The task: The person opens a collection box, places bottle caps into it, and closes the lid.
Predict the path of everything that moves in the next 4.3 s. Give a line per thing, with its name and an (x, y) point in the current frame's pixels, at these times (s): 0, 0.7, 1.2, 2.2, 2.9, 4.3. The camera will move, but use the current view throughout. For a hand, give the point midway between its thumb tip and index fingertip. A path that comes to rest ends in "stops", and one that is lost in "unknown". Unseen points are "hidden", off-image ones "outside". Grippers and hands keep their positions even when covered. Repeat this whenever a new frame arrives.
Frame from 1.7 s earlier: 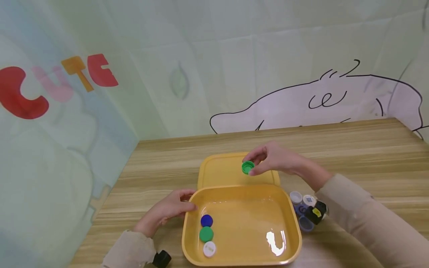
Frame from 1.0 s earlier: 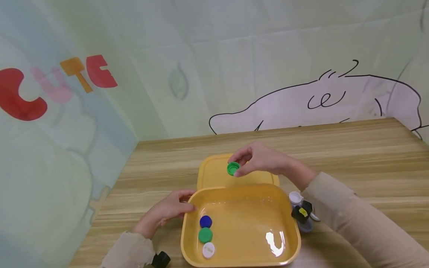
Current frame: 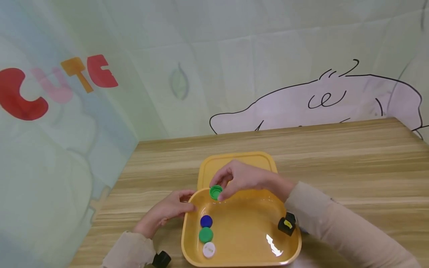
green bottle cap, open side up: (216, 192) (220, 223) (224, 238) (227, 254) stops
right hand: (208, 194) (213, 225) (217, 239) (220, 243) (220, 216) (258, 189)

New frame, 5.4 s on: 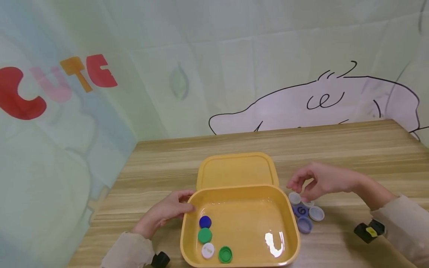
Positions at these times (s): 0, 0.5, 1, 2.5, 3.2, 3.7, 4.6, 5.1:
white bottle cap, open side up: (316, 214) (316, 214) (316, 214) (313, 213) (314, 210) (310, 200) (295, 184) (281, 183)
right hand: (286, 194) (299, 197) (312, 204) (303, 213) (304, 211) (301, 202) (286, 187) (273, 186)

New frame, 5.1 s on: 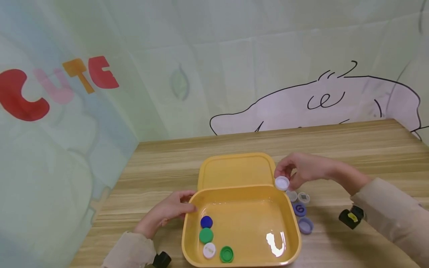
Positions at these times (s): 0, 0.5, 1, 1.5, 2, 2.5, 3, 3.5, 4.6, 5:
white bottle cap, open side up: (282, 183) (264, 183) (252, 186) (238, 190) (225, 200) (220, 211) (219, 222) (222, 228) (221, 237) (221, 237)
right hand: (273, 186) (256, 185) (244, 188) (231, 191) (219, 201) (214, 211) (213, 222) (217, 228) (215, 234) (213, 230)

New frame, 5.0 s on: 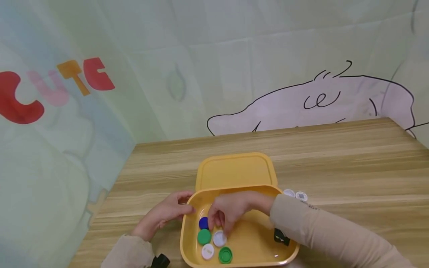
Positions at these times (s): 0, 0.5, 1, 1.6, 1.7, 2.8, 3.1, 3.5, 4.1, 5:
right hand: (211, 231) (211, 221) (212, 211) (224, 196) (226, 195) (250, 185) (258, 184) (267, 184) (276, 185) (291, 191)

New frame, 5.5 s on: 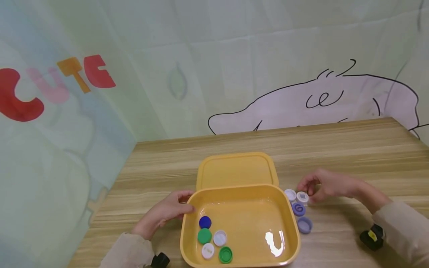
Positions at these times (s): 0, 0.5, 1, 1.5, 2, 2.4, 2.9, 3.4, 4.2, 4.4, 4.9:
white bottle cap with QR code: (302, 197) (302, 196) (302, 193) (302, 187) (295, 181) (288, 178) (279, 176) (267, 175) (251, 178) (249, 179) (241, 183)
right hand: (295, 196) (292, 197) (292, 196) (292, 190) (286, 184) (279, 181) (270, 179) (259, 178) (244, 180) (241, 181) (233, 185)

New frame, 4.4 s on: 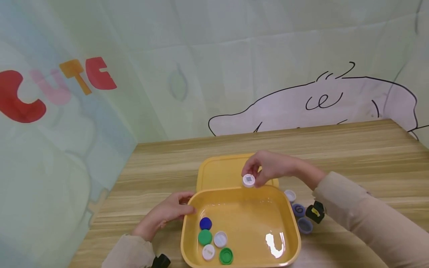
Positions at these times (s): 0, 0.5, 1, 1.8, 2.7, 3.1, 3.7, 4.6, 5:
white bottle cap with QR code: (249, 180) (241, 184) (235, 187) (225, 194) (218, 220) (219, 222) stops
right hand: (241, 182) (233, 186) (228, 189) (219, 196) (212, 221) (213, 223) (213, 224) (213, 203) (228, 188)

